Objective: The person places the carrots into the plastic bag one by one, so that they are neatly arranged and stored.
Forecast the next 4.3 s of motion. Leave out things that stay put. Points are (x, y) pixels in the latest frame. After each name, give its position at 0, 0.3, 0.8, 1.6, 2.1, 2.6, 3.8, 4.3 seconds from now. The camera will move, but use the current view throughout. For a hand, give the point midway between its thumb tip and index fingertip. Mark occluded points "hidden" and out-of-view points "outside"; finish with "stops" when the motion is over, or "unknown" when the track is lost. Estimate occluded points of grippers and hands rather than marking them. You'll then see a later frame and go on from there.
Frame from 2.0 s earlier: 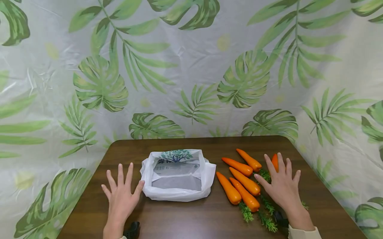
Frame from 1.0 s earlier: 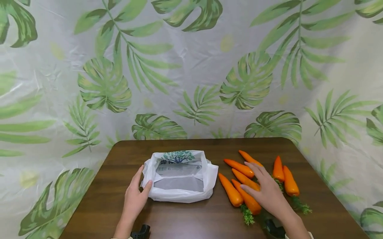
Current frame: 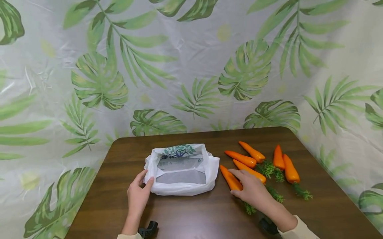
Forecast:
orange carrot with green top: (231, 181) (231, 182) (230, 181) (233, 173) (232, 168) (233, 160) (213, 151) (195, 154)
right hand: (231, 180) (230, 182) (230, 182) (236, 175) (237, 171) (236, 163) (217, 155) (200, 157)

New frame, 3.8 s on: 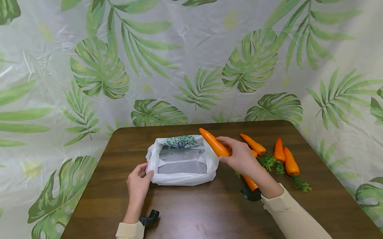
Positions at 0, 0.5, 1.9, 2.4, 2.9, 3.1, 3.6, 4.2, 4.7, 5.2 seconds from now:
orange carrot with green top: (216, 144) (198, 146) (175, 169) (176, 172) stops
right hand: (219, 148) (203, 149) (183, 166) (185, 169) (186, 165) (186, 162) (191, 156) (201, 150) (215, 150) (230, 153)

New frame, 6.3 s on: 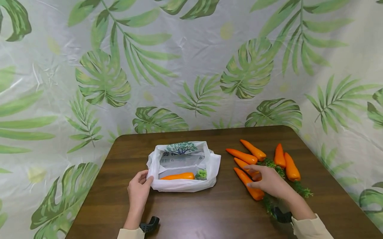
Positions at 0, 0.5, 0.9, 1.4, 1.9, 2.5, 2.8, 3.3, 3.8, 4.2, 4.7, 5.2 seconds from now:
orange carrot with green top: (248, 184) (248, 184) (246, 184) (245, 184) (244, 180) (242, 174) (240, 171) (238, 165) (232, 159) (226, 154) (212, 150) (197, 150)
right hand: (246, 175) (247, 181) (245, 183) (245, 183) (246, 178) (245, 174) (244, 171) (241, 164) (235, 160) (229, 156) (216, 152) (201, 152)

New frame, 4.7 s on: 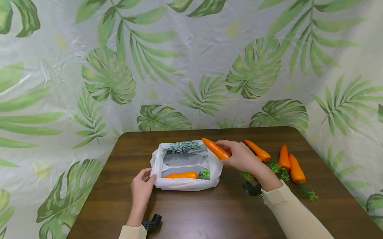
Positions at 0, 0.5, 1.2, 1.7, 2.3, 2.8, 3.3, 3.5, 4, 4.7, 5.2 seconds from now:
orange carrot with green top: (217, 150) (201, 150) (183, 156) (179, 162) (178, 168) (177, 170) (181, 168) stops
right hand: (221, 152) (205, 151) (189, 157) (185, 162) (184, 166) (184, 166) (185, 161) (186, 159) (198, 151) (224, 151) (245, 156)

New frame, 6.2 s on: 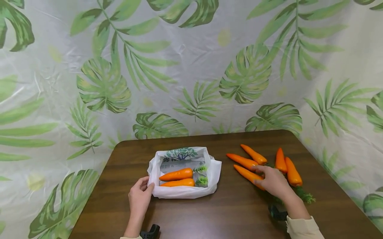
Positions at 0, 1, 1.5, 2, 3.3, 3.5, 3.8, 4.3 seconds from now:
orange carrot with green top: (250, 177) (250, 175) (248, 172) (241, 167) (218, 158) (213, 157) (206, 155) (195, 154)
right hand: (253, 172) (254, 177) (252, 172) (246, 167) (224, 158) (220, 158) (213, 156) (203, 155)

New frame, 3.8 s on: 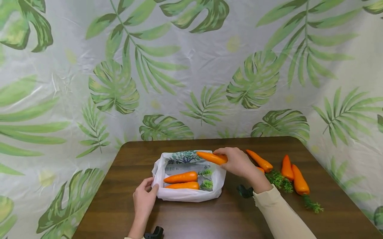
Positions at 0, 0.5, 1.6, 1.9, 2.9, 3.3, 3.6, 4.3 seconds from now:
orange carrot with green top: (213, 158) (202, 157) (182, 162) (180, 166) (179, 171) (183, 170) stops
right hand: (219, 159) (208, 158) (189, 162) (188, 164) (186, 168) (187, 164) (192, 158) (219, 153)

